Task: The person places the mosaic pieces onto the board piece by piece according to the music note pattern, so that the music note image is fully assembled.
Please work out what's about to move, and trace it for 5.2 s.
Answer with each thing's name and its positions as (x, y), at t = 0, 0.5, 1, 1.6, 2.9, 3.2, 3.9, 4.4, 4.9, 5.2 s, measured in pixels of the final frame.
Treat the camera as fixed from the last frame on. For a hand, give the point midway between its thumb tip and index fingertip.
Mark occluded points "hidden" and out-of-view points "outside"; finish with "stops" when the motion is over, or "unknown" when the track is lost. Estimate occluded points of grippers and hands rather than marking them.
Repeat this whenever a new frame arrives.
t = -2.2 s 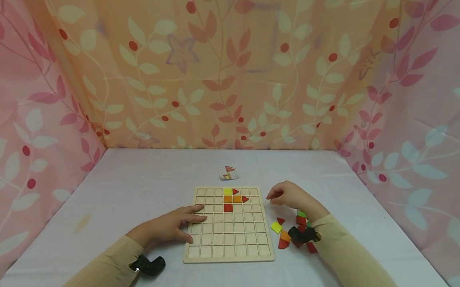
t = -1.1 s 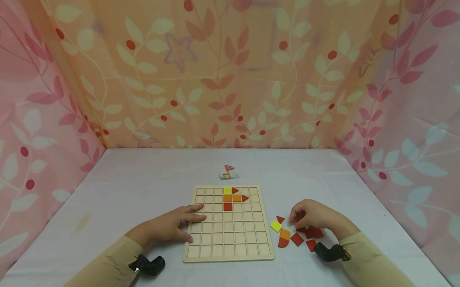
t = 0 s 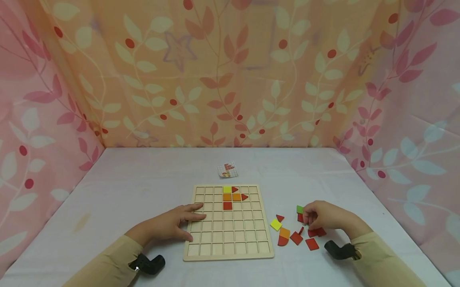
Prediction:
red square tile: (321, 232) (320, 232) (313, 227) (286, 215) (237, 205) stops
right hand: (307, 229) (318, 234) (310, 233) (286, 218) (237, 203) (238, 204) (253, 201) (281, 214) (296, 235) (297, 238)

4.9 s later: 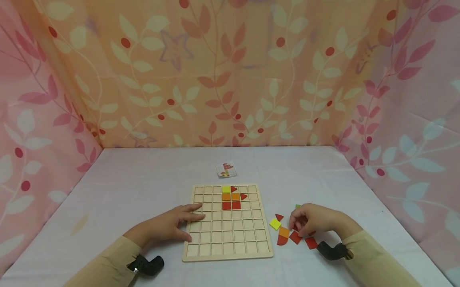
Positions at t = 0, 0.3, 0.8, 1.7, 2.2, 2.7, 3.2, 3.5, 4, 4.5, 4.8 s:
red square tile: (295, 238) (295, 237) (298, 238) (263, 199) (247, 202) stops
right hand: (295, 234) (296, 237) (298, 236) (263, 199) (248, 201) (245, 204) (245, 204) (248, 203) (267, 204) (279, 218) (278, 219)

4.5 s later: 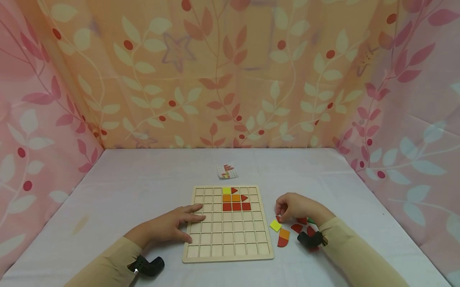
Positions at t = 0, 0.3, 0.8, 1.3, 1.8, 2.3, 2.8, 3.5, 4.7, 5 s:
red triangle tile: (279, 218) (277, 218) (277, 219) (276, 215) (261, 204) (254, 207) stops
right hand: (279, 220) (279, 221) (277, 222) (275, 216) (260, 205) (254, 205) (253, 206) (256, 207) (272, 218) (274, 227)

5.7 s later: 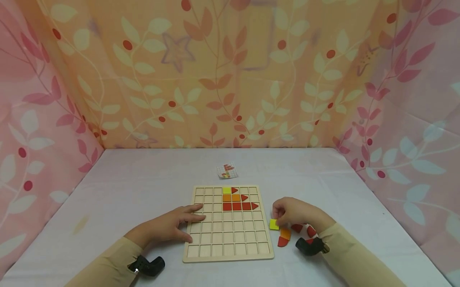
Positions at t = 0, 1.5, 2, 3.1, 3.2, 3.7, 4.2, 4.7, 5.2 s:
yellow square tile: (274, 224) (228, 215) stops
orange square tile: (285, 234) (285, 234) (285, 234) (285, 234) (285, 234) (285, 234) (286, 233) (279, 224) (247, 216)
right hand: (276, 223) (229, 214) (230, 215) (273, 213) (279, 216) (287, 228) (287, 236) (279, 224) (246, 216)

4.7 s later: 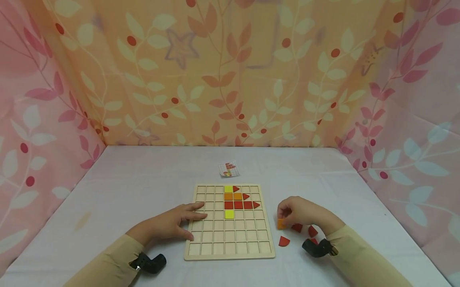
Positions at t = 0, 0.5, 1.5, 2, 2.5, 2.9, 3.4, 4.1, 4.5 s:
orange square tile: (280, 224) (248, 215) (229, 224) stops
light green square tile: (302, 210) (302, 210) (302, 210) (302, 210) (302, 210) (302, 210) (302, 210) (303, 211) (295, 204)
right hand: (281, 224) (248, 215) (229, 223) (231, 223) (248, 213) (275, 205) (299, 208) (304, 212) (295, 203)

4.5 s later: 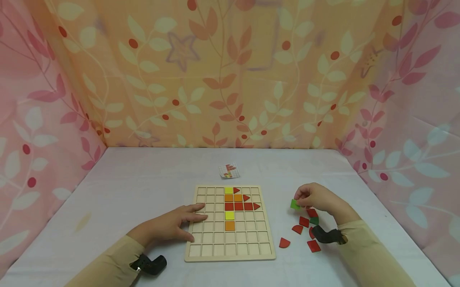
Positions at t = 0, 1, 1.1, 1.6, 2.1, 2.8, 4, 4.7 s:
light green square tile: (295, 205) (239, 222) (236, 225) (230, 235) stops
right hand: (295, 204) (239, 221) (236, 225) (231, 233) (231, 236) (240, 232) (284, 244) (281, 246)

